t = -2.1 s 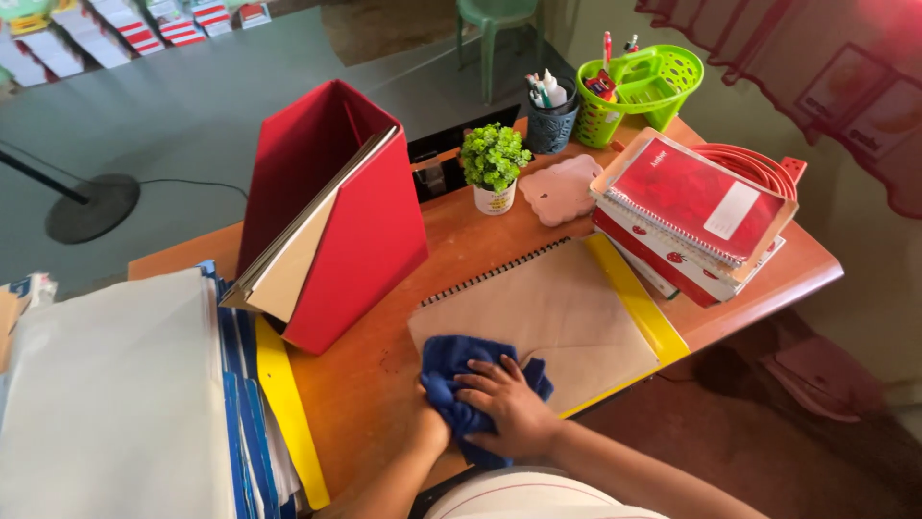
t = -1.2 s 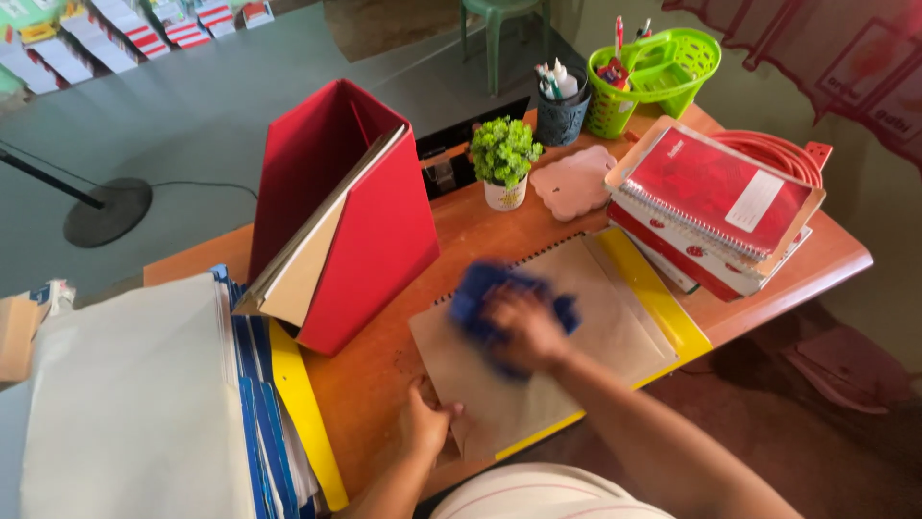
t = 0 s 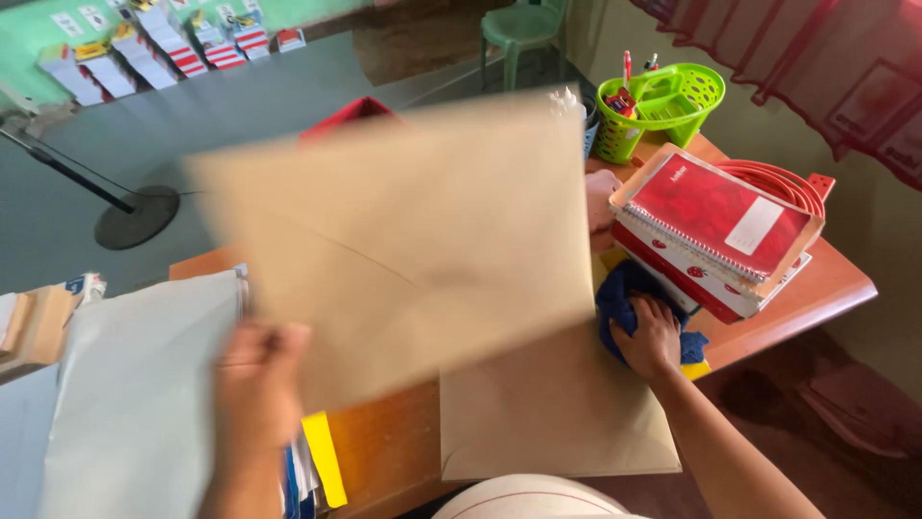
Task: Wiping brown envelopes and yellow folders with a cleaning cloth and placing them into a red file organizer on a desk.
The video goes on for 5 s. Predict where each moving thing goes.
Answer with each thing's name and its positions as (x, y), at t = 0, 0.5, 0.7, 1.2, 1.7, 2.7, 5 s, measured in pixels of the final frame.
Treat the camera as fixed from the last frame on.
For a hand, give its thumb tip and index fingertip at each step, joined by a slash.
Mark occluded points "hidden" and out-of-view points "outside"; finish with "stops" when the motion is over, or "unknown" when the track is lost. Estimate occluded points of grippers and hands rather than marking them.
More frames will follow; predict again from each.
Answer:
blue cleaning cloth: (637, 310) (640, 313) (640, 313) (637, 304) (519, 362) (496, 371) (652, 318)
brown envelope: (403, 245) (222, 213) (268, 234) (319, 227) (319, 227) hidden hidden
brown envelope: (555, 404) (555, 404) (555, 404) (555, 404) (547, 377) (487, 327) (147, 219)
left hand: (292, 341)/(280, 324) (73, 329)/(80, 286) (159, 300)/(167, 258) (428, 357)/(405, 314) (449, 400)/(441, 394) (419, 390)/(399, 372) (5, 327)/(15, 271)
right hand: (616, 326)/(631, 300) (617, 326)/(633, 301) (616, 326)/(633, 301) (626, 301)/(641, 291) (537, 386)/(522, 343) (496, 408)/(489, 382) (629, 319)/(651, 301)

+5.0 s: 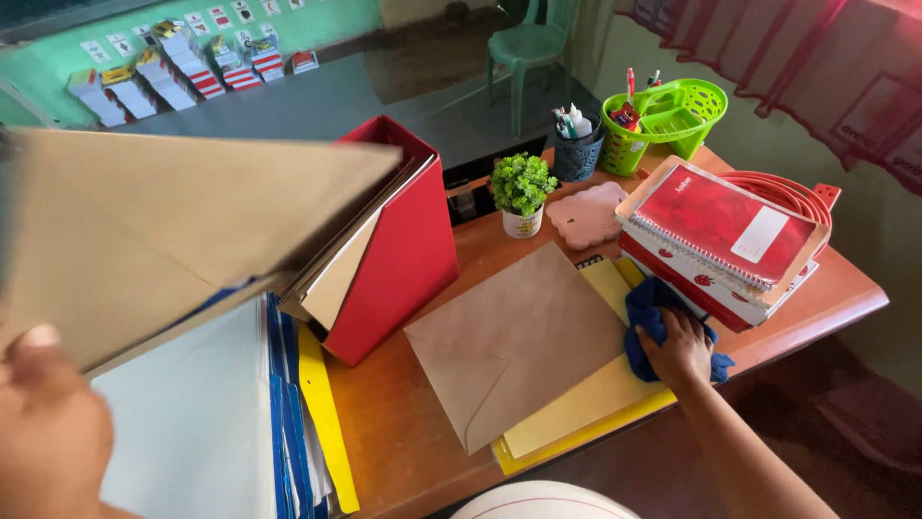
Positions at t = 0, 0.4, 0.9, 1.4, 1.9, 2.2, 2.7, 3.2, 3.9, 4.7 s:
blue cleaning cloth: (663, 327) (666, 327) (661, 327) (655, 312) (493, 367) (539, 341) (468, 376) (605, 299) stops
brown envelope: (180, 231) (295, 189) (344, 168) (333, 227) (333, 227) hidden hidden hidden hidden hidden
brown envelope: (516, 343) (516, 343) (516, 343) (516, 343) (513, 328) (514, 358) (521, 359) (479, 343) (277, 220) (318, 171)
left hand: (51, 331)/(62, 279) (199, 228)/(215, 177) (286, 177)/(304, 154) (383, 313)/(384, 290) (461, 411)/(452, 396) (455, 422)/(448, 398) (454, 431)/(449, 408) (392, 388)/(386, 395) (170, 312)/(175, 298) (226, 170)/(226, 135)
right hand: (640, 328)/(662, 310) (642, 328)/(664, 309) (637, 326)/(659, 309) (643, 308)/(664, 291) (479, 410)/(472, 362) (530, 359)/(522, 331) (467, 399)/(458, 367) (578, 308)/(593, 281) stops

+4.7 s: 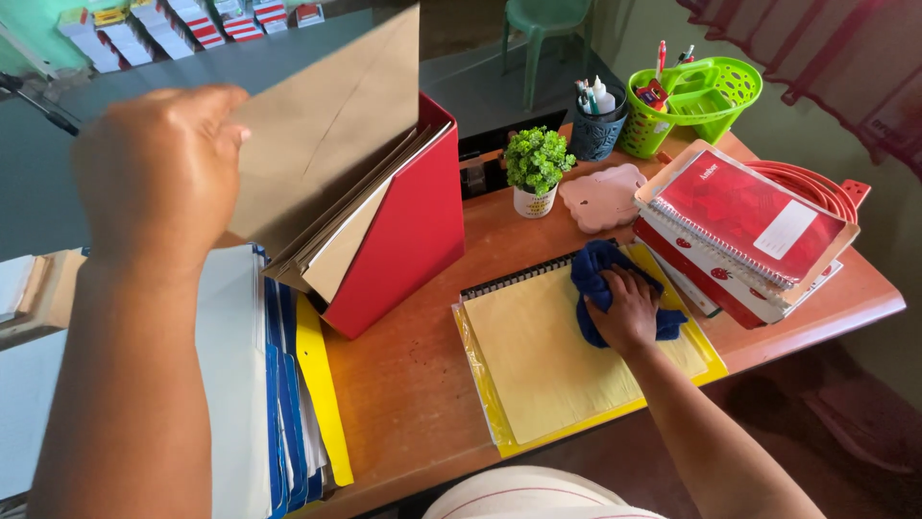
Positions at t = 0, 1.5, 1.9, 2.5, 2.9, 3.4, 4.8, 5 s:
blue cleaning cloth: (614, 291) (631, 311) (584, 332) (570, 355) (537, 328) (513, 398) (516, 376) (499, 386)
brown envelope: (324, 137) (335, 204) (335, 204) hidden hidden hidden hidden hidden
pale yellow spiral notebook: (572, 349) (563, 340) (565, 341) (510, 367) (511, 371) (518, 360) (546, 359) (542, 358)
left hand: (224, 130)/(225, 89) (493, 398)/(464, 356) (490, 397)/(462, 353) (455, 397)/(455, 390) (451, 405)/(451, 395) (452, 404)/(462, 401) (467, 401)/(460, 354) (468, 409)/(455, 352)
right hand: (589, 299)/(605, 272) (601, 320)/(616, 303) (566, 347)/(571, 321) (546, 375)/(547, 350) (521, 349)/(517, 320) (518, 435)/(502, 404) (511, 390)/(505, 366) (488, 412)/(474, 377)

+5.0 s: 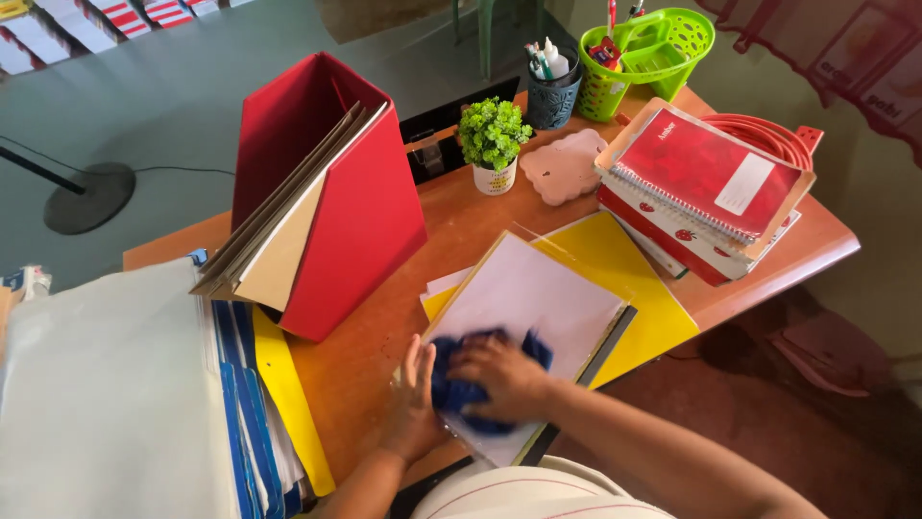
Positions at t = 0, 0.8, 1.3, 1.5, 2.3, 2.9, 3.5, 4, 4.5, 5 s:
blue cleaning cloth: (480, 378) (541, 351) (681, 254) (647, 281) (600, 311) (597, 308) (490, 362) (621, 270) (507, 371) (518, 357)
pale yellow spiral notebook: (521, 343) (515, 344) (511, 323) (448, 237) (238, 203) (320, 145) (282, 201) stops
yellow folder with papers: (619, 284) (619, 284) (619, 284) (619, 284) (619, 284) (619, 284) (565, 319) (559, 326) (527, 322) (508, 333)
left hand: (451, 402)/(432, 347) (447, 398)/(458, 356) (437, 375)/(441, 336) (385, 316)/(355, 300) (157, 248)/(131, 256) (323, 159)/(300, 162) (457, 378)/(440, 343) (485, 370)/(437, 351) (441, 373)/(413, 346) (410, 365)/(420, 368)
right hand: (470, 406)/(453, 371) (545, 380)/(530, 348) (705, 247)/(684, 230) (649, 276)/(642, 264) (590, 326)/(599, 298) (579, 325)/(593, 295) (496, 384)/(483, 344) (599, 282)/(624, 255) (511, 401)/(495, 365) (504, 378)/(492, 348)

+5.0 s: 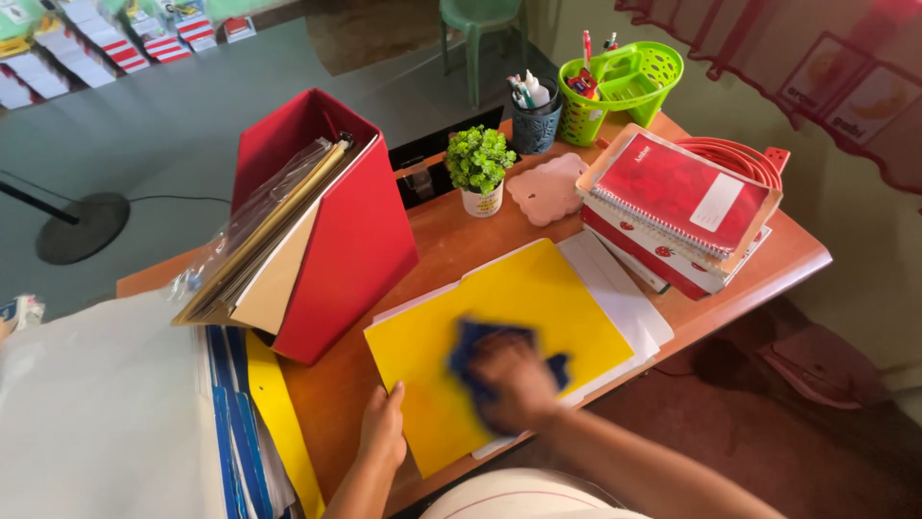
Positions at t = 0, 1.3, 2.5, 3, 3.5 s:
blue cleaning cloth: (501, 372) (508, 358) (602, 303) (602, 304) (599, 325)
yellow folder with papers: (493, 349) (505, 369) (22, 174) (94, 218) (153, 254)
left hand: (397, 385)/(407, 388) (437, 448)/(452, 441) outside unknown
right hand: (488, 393)/(476, 364) (507, 369)/(494, 332) (583, 306)/(593, 280) (579, 310)/(589, 283) (550, 286)/(561, 252)

